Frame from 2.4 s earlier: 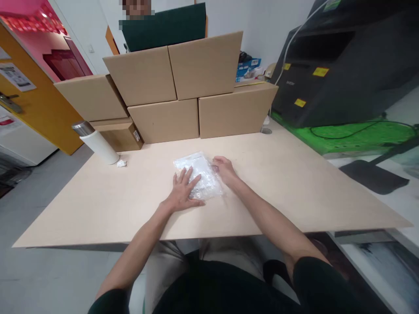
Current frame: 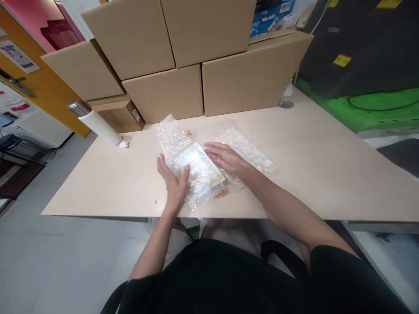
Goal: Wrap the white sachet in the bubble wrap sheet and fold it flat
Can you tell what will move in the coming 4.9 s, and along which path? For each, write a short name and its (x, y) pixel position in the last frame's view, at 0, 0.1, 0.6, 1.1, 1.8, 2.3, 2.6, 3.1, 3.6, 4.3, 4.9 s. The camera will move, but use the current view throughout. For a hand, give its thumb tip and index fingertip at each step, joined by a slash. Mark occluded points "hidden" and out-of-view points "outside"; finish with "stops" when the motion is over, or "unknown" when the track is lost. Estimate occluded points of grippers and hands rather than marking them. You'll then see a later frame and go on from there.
white sachet with yellow print: (198, 169) (198, 167) (188, 163) (163, 171) (165, 177) (148, 173) (175, 161) (180, 168) (177, 164) (212, 148) (213, 172)
clear bubble wrap sheet: (211, 166) (211, 165) (212, 160) (209, 166) (213, 164) (197, 167) (203, 162) (204, 159) (202, 157) (212, 146) (213, 171)
left hand: (191, 168)/(168, 154) (202, 175)/(182, 154) (204, 181)/(205, 163) (149, 182)/(147, 177) (152, 184)/(140, 179) (142, 180)/(133, 178) (177, 173)/(179, 165) (175, 171)/(172, 165) (177, 168)/(163, 159) (233, 149)/(225, 142) (189, 137)/(197, 134)
right hand: (206, 149)/(204, 146) (204, 151)/(201, 147) (205, 150)/(196, 147) (194, 180)/(188, 170) (194, 182)/(189, 174) (194, 177)/(188, 172) (199, 159)/(196, 157) (193, 173)/(185, 169) (192, 174)/(184, 167) (222, 135)/(224, 145) (221, 155)/(213, 150)

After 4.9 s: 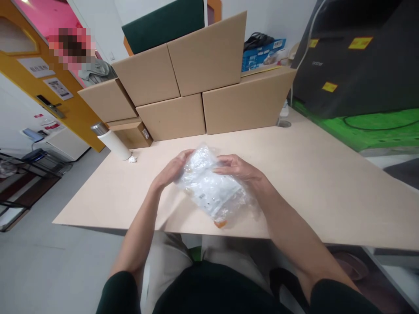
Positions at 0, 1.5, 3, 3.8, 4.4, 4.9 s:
white sachet with yellow print: (211, 188) (205, 172) (206, 172) (183, 161) (176, 172) (176, 178)
clear bubble wrap sheet: (213, 187) (208, 176) (211, 176) (193, 159) (197, 174) (187, 173)
left hand: (188, 155)/(197, 151) (200, 185)/(193, 162) (205, 198)/(204, 168) unknown
right hand: (216, 171)/(210, 167) (205, 182)/(205, 160) (218, 162)/(220, 160) (224, 157)/(228, 155) (237, 149)/(241, 145) (219, 165)/(225, 151)

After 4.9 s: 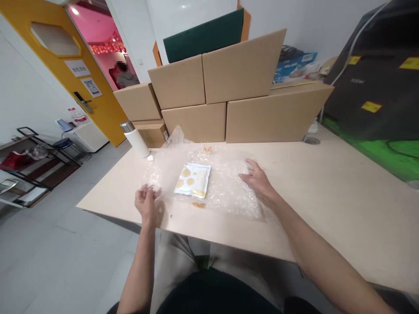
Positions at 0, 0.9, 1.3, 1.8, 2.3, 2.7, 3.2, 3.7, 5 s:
white sachet with yellow print: (193, 181) (180, 183) (178, 184) (173, 185) (169, 186) (167, 188) (170, 184) (165, 181) (207, 175)
clear bubble wrap sheet: (206, 177) (215, 179) (207, 183) (207, 187) (207, 187) (207, 189) (209, 188) (205, 187) (227, 174)
left hand: (153, 189)/(149, 187) (166, 188)/(167, 197) (163, 191)/(157, 193) (152, 195)/(149, 189) (154, 194)/(155, 194) (151, 194)/(152, 191) (153, 192)/(152, 191) (154, 193)/(152, 187) (211, 185)/(201, 170)
right hand: (239, 173)/(246, 160) (249, 174)/(251, 166) (240, 171)/(240, 163) (185, 188)/(185, 181) (175, 190)/(180, 184) (177, 190)/(177, 186) (177, 187)/(179, 189) (166, 192)/(166, 195) (211, 174)/(205, 177)

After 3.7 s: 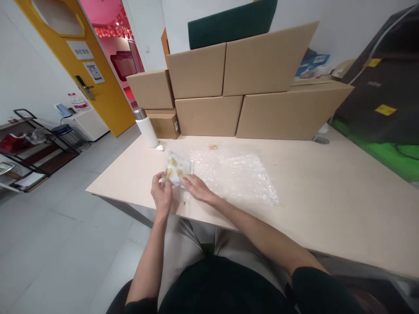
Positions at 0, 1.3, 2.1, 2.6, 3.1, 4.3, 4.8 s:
white sachet with yellow print: (178, 169) (223, 164) (240, 165) (238, 166) (247, 179) (232, 170) (234, 170)
clear bubble wrap sheet: (223, 175) (244, 164) (240, 164) (239, 164) (244, 177) (233, 176) (235, 177)
left hand: (167, 180)/(165, 174) (230, 173)/(218, 159) (264, 199)/(258, 179) (264, 199)/(258, 180) (234, 155)/(233, 147) (224, 184)/(223, 158) (224, 185)/(223, 159)
right hand: (180, 179)/(178, 183) (229, 163)/(220, 167) (258, 162)/(254, 155) (244, 153)/(246, 156) (255, 162)/(249, 159) (241, 187)/(238, 157) (244, 188)/(241, 159)

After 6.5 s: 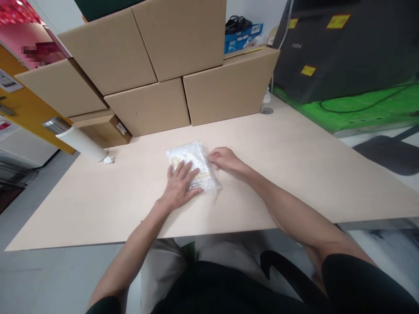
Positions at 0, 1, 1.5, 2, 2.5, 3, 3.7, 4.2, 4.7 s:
white sachet with yellow print: (191, 166) (189, 165) (161, 174) (157, 179) (164, 182) (166, 182) (133, 196) (132, 197) (128, 189)
clear bubble wrap sheet: (194, 169) (190, 168) (178, 170) (182, 176) (180, 177) (182, 177) (180, 179) (181, 176) (171, 180)
left hand: (198, 188)/(196, 170) (168, 163)/(168, 161) unknown
right hand: (210, 157)/(209, 159) (203, 154)/(208, 155) (212, 137)/(207, 141) (196, 157)/(202, 153) (204, 160)/(209, 156) (206, 161)/(211, 157) (207, 163)/(212, 159) (147, 192)/(145, 186) unknown

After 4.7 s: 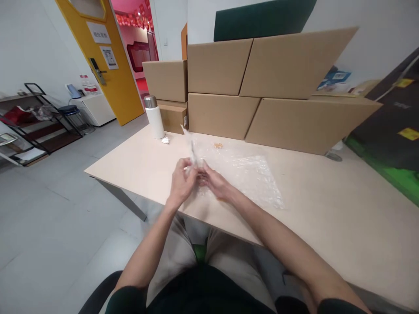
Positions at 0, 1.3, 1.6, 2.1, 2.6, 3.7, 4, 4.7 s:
white sachet with yellow print: (196, 162) (250, 169) (248, 171) (246, 172) (247, 171) (235, 177) (238, 176) (238, 173)
clear bubble wrap sheet: (230, 172) (249, 163) (250, 169) (249, 167) (250, 167) (236, 181) stops
left hand: (195, 168)/(192, 167) (268, 194)/(264, 174) (268, 207)/(270, 189) (264, 206)/(266, 192) (267, 208)/(268, 192) (227, 157)/(215, 153) (234, 171)/(222, 153) (229, 187)/(222, 155)

